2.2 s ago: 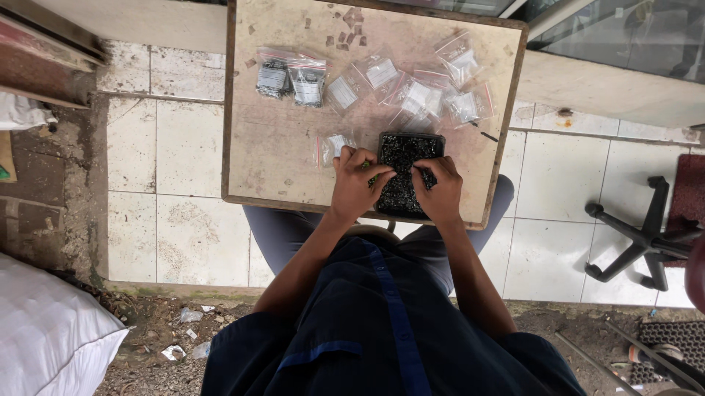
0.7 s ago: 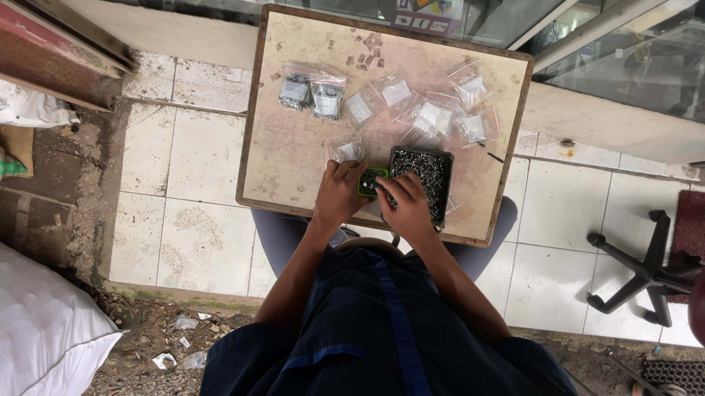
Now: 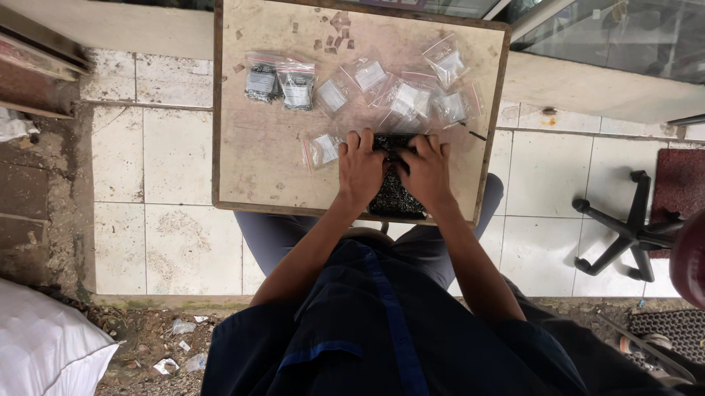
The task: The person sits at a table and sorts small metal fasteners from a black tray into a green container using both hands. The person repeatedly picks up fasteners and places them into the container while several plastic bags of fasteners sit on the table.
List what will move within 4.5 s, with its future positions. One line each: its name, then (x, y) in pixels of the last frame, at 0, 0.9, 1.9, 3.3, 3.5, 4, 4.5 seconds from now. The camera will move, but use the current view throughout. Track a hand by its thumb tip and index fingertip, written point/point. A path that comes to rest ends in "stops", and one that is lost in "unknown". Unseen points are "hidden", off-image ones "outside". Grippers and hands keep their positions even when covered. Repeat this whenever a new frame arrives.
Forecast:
left hand: (387, 161)/(380, 155) (345, 160)/(342, 166) (357, 186)/(359, 179) (362, 155)/(360, 155) (344, 167)/(340, 169) (349, 165)/(351, 159) (374, 155)/(378, 151)
right hand: (397, 164)/(398, 153) (390, 158)/(393, 164) (385, 166)/(384, 158) (401, 171)/(402, 172) (401, 178)/(404, 178) (399, 157)/(398, 151) (390, 160)/(394, 154)

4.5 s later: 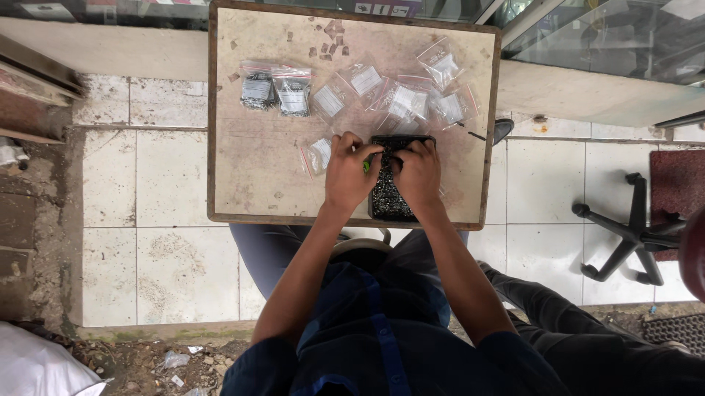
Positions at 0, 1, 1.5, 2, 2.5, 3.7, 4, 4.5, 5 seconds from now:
small metal fastener: hidden hidden hidden hidden hidden (417, 203) (431, 218) hidden hidden
left hand: (377, 155)/(380, 150) (341, 163)/(345, 158) (342, 169)/(345, 163) (392, 193)/(391, 185) (393, 190)/(390, 195) (350, 183)/(354, 174) (334, 173)/(333, 161) (374, 183)/(378, 178) (378, 179)/(381, 177)
right hand: (392, 163)/(396, 156) (390, 169)/(391, 163) (369, 166)/(365, 164) (425, 171)/(424, 163) (425, 179)/(419, 178) (419, 200)/(418, 203) (434, 215)/(437, 214) (401, 189)/(404, 184) (396, 182)/(401, 190)

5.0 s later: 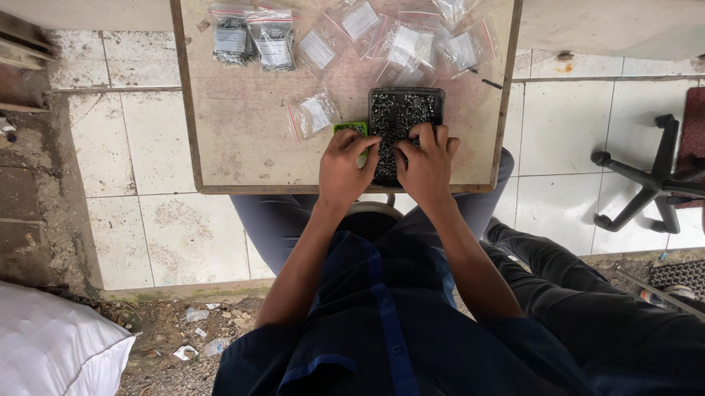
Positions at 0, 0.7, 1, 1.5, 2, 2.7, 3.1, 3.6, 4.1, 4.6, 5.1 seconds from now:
small metal fastener: hidden (390, 155) (347, 135) (350, 140) (346, 140) hidden hidden hidden hidden hidden hidden
small metal fastener: hidden hidden hidden hidden hidden hidden hidden hidden hidden (369, 142) (349, 140)
left hand: (374, 141)/(377, 139) (388, 156)/(383, 154) (344, 135)/(343, 132) (347, 142)/(347, 137) (345, 141)/(340, 136) (383, 158)/(385, 148) (404, 155)/(395, 162) (409, 170)/(404, 172) (411, 171)/(406, 170) (369, 143)/(366, 145) (345, 138)/(345, 139)
right hand: (395, 143)/(400, 152) (395, 157)/(391, 153) (437, 134)/(437, 134) (433, 127)/(436, 125) (439, 122)/(437, 121) (429, 142)/(425, 135) (435, 148)/(426, 142) (437, 148)/(428, 143) (444, 149)/(437, 142) (433, 138)/(432, 133) (417, 127)/(417, 125)

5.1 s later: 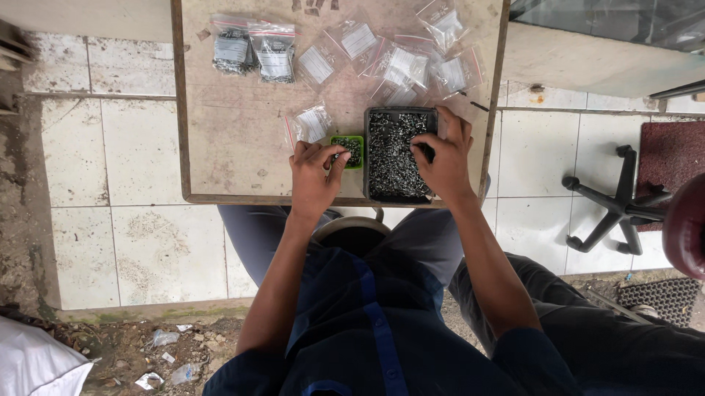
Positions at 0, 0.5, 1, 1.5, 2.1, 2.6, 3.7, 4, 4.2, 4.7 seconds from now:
small metal fastener: (349, 153) (343, 152) (333, 154) (339, 154) (339, 153) (341, 154) hidden hidden hidden hidden
small metal fastener: hidden hidden hidden hidden hidden (386, 156) (418, 181) hidden hidden hidden
left hand: (345, 150)/(344, 152) (340, 150)/(339, 151) (330, 154)/(331, 152) (341, 155)/(336, 153) (341, 154)/(336, 152) (342, 155)/(336, 153) (319, 150)/(319, 138) (359, 167)/(364, 162) (380, 163)/(379, 164) (378, 158)/(374, 172)
right hand: (413, 143)/(413, 142) (403, 149)/(400, 149) (403, 153)/(403, 152) (411, 142)/(405, 140) (389, 154)/(388, 158) (388, 154)/(389, 155) (413, 180)/(420, 177) (404, 160)/(401, 153) (397, 165)/(395, 160) (389, 163)/(390, 161)

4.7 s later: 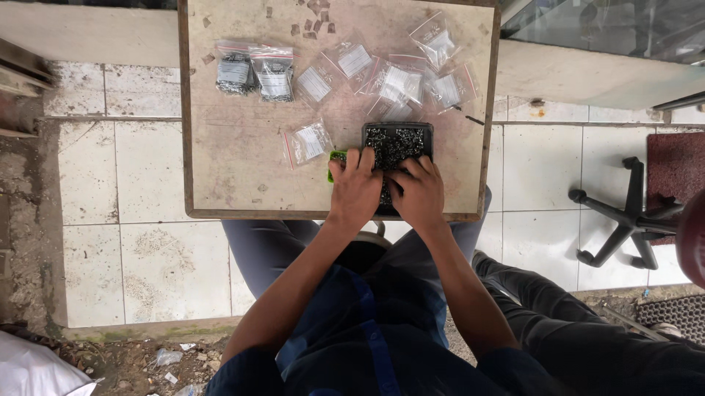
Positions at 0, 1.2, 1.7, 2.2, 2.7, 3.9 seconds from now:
left hand: (376, 171)/(372, 185) (382, 191)/(378, 190) (342, 179)/(343, 174) (321, 172)/(325, 162) (371, 189)/(370, 193) (372, 189)/(374, 197)
right hand: (387, 176)/(388, 174) (390, 178)/(390, 176) (401, 175)/(399, 178) (374, 175)/(370, 166) (388, 190)/(389, 188) (384, 195)/(390, 195)

